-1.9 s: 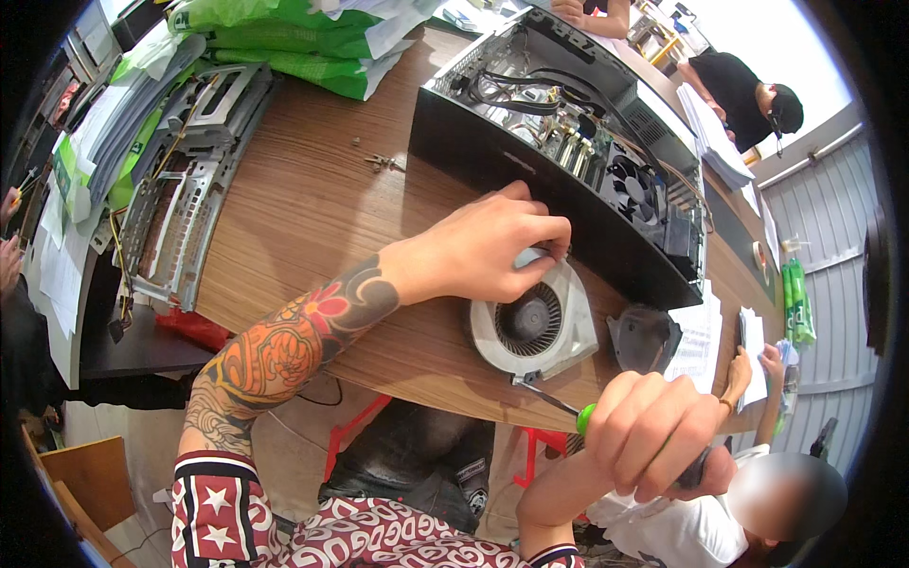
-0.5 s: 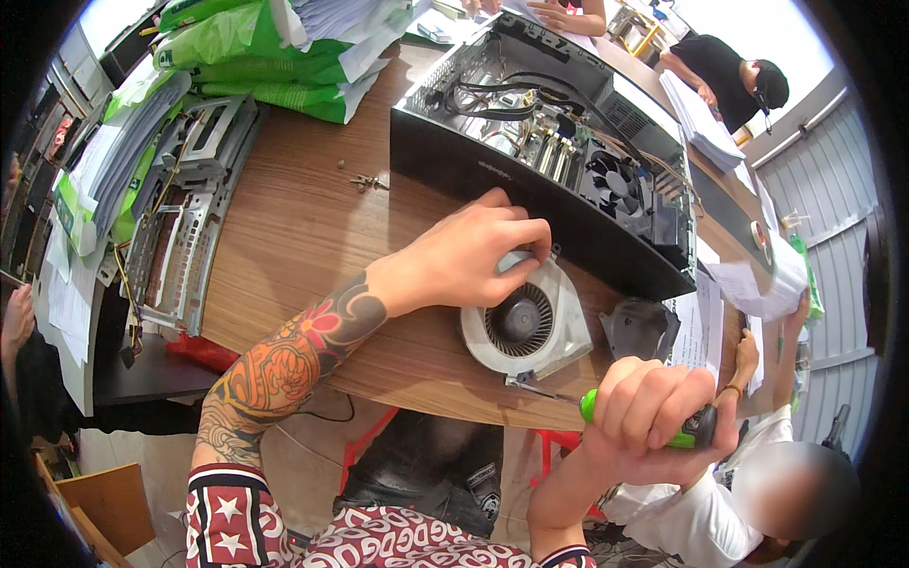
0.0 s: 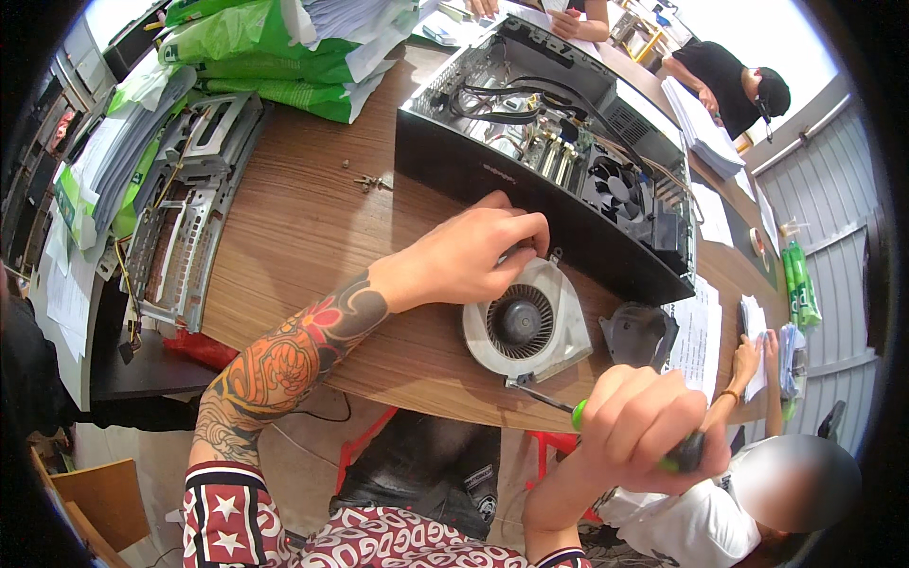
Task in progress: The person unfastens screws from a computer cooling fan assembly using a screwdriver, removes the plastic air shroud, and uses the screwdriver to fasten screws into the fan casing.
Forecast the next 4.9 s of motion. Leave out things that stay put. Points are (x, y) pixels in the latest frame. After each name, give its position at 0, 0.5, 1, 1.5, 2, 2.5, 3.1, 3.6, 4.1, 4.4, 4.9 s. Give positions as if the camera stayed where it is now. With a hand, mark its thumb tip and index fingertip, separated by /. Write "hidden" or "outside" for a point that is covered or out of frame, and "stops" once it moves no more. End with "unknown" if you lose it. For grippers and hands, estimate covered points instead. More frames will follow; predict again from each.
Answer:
green and black screwdriver: (596, 420) (598, 419) (601, 414) (607, 406) (599, 411) (597, 418) (667, 452) (644, 440) (634, 422) stops
black plastic air shroud: (639, 337) (639, 337) (639, 337) (639, 337) (639, 337) (639, 337) (639, 337) (639, 337) (639, 337) (647, 348) (653, 355)
right hand: (731, 431)/(641, 469) (728, 419)/(637, 454) (734, 411)/(643, 444) (740, 391)/(659, 424) (738, 404)/(650, 439) (740, 414)/(644, 449) (761, 464)/(709, 474) (630, 413)/(642, 412) (619, 402)/(652, 377) (620, 405)/(646, 386) (625, 405)/(646, 390)

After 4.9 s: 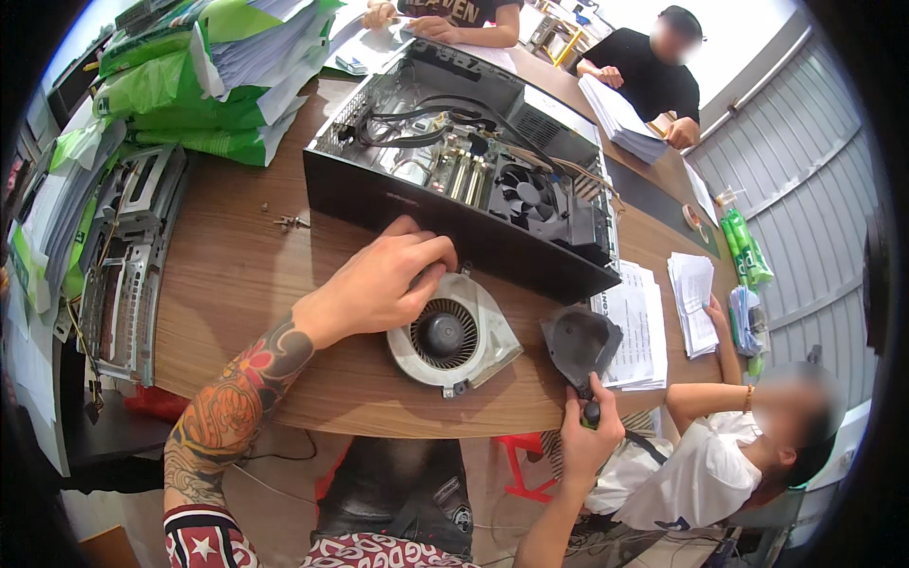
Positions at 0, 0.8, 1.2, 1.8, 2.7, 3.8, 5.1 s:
green and black screwdriver: (589, 413) (615, 442) (590, 421) (588, 426) (510, 384) (549, 267) (553, 260)
black plastic air shroud: (582, 345) (594, 354) (539, 324) (593, 327) (436, 254) (417, 305) (325, 266)
silver blower cooling fan: (449, 332) (447, 333) (444, 337) (451, 332) (474, 336) stops
left hand: (434, 274)/(444, 269) (438, 277)/(442, 269) (441, 279)/(443, 272) (461, 294)/(458, 270) (434, 307)/(414, 186) (427, 363)/(476, 251) (317, 267)/(399, 175)
right hand: (572, 396)/(590, 378) (635, 406)/(643, 404) (614, 377)/(629, 373) (598, 391)/(608, 386) (457, 366)/(478, 329) (511, 257)/(526, 246) (516, 244)/(518, 253)

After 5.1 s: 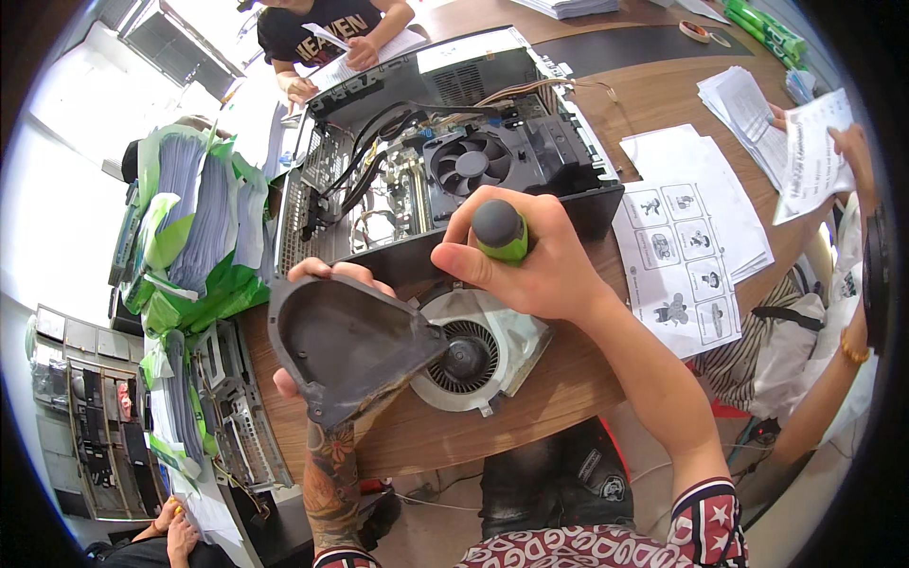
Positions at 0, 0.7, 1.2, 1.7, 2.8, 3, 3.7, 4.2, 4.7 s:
green and black screwdriver: (501, 236) (523, 244) (524, 234) (520, 227) (538, 213) stops
black plastic air shroud: (351, 345) (405, 338) (429, 297) (440, 305) (459, 353) (459, 354) (462, 351) (362, 381) (407, 364)
left hand: (275, 396)/(325, 262) (271, 308)/(365, 295) (329, 287)/(383, 293) (355, 297)/(382, 318) (392, 317)/(384, 342) (388, 323)/(383, 341) (382, 323)/(385, 333) (304, 298)/(329, 324) (378, 294)/(381, 295)
right hand: (432, 261)/(466, 252) (447, 287)/(475, 270) (453, 270)/(478, 266) (455, 255)/(482, 258) (468, 241)/(491, 252) (466, 243)/(491, 254) unknown

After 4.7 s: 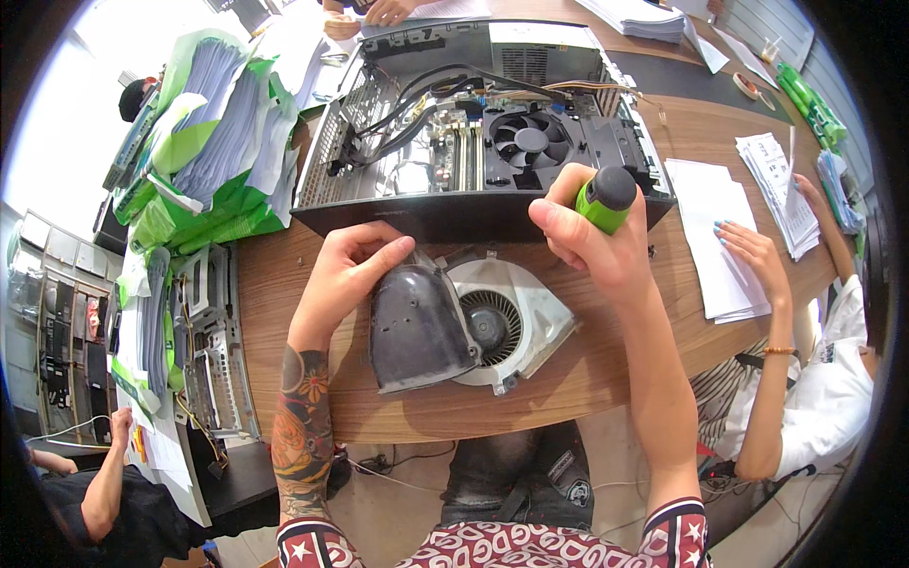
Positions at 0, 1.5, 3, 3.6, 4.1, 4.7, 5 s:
green and black screwdriver: (605, 203) hidden (585, 206) (582, 207) (587, 207) stops
black plastic air shroud: (419, 325) (446, 346) (457, 321) (458, 342) (457, 350) (429, 283) (429, 290)
left hand: (406, 246)/(406, 249) (460, 273)/(430, 279) (424, 388)/(471, 293) (433, 383)/(465, 306) (415, 429)/(477, 330) (363, 254)/(383, 253) (377, 274)/(389, 244)

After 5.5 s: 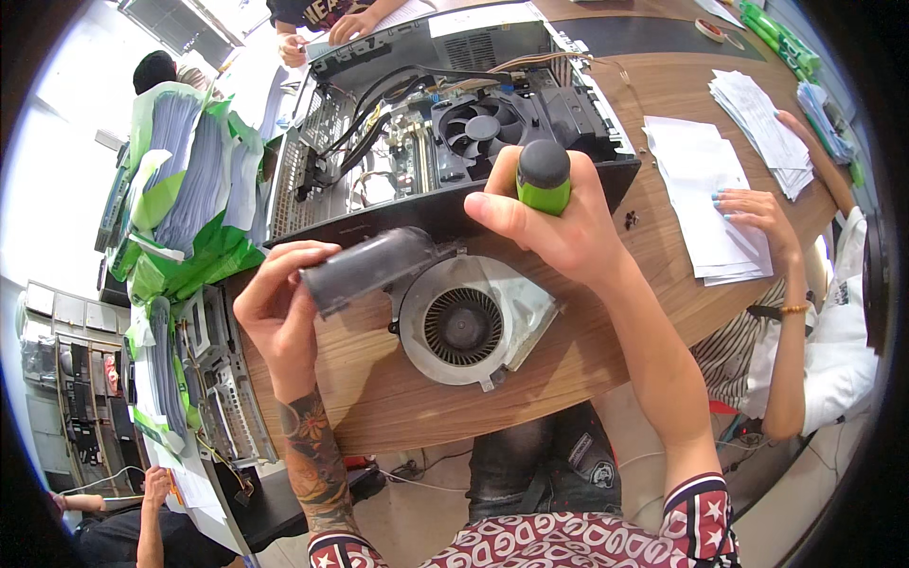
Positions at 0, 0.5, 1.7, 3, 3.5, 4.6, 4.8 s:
black plastic air shroud: (369, 270) (410, 284) (444, 309) (433, 310) (435, 323) (448, 329) (453, 349)
silver blower cooling fan: (470, 322) (470, 322) (470, 322) (470, 322) (470, 322) (485, 363) (486, 367)
left hand: (314, 280)/(317, 247) (350, 300)/(364, 267) (436, 332)/(437, 264) (400, 313)/(409, 255) (396, 294)/(405, 264) (398, 318)/(409, 281) (401, 327)/(420, 298)

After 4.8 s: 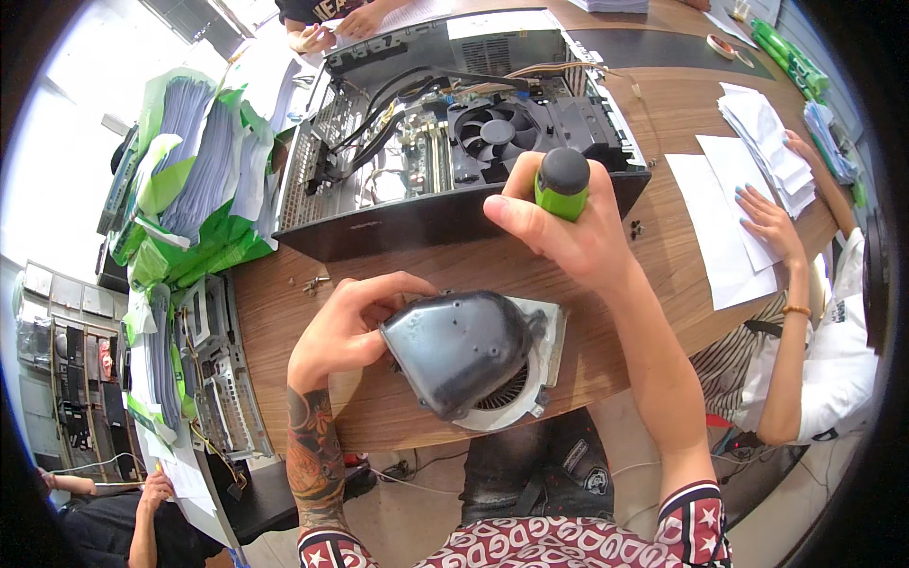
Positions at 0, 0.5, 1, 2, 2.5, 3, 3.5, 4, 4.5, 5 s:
left hand: (407, 325)/(427, 298) (435, 307)/(443, 288) (454, 311)/(458, 286) (460, 315)/(463, 294) (462, 315)/(465, 292) stops

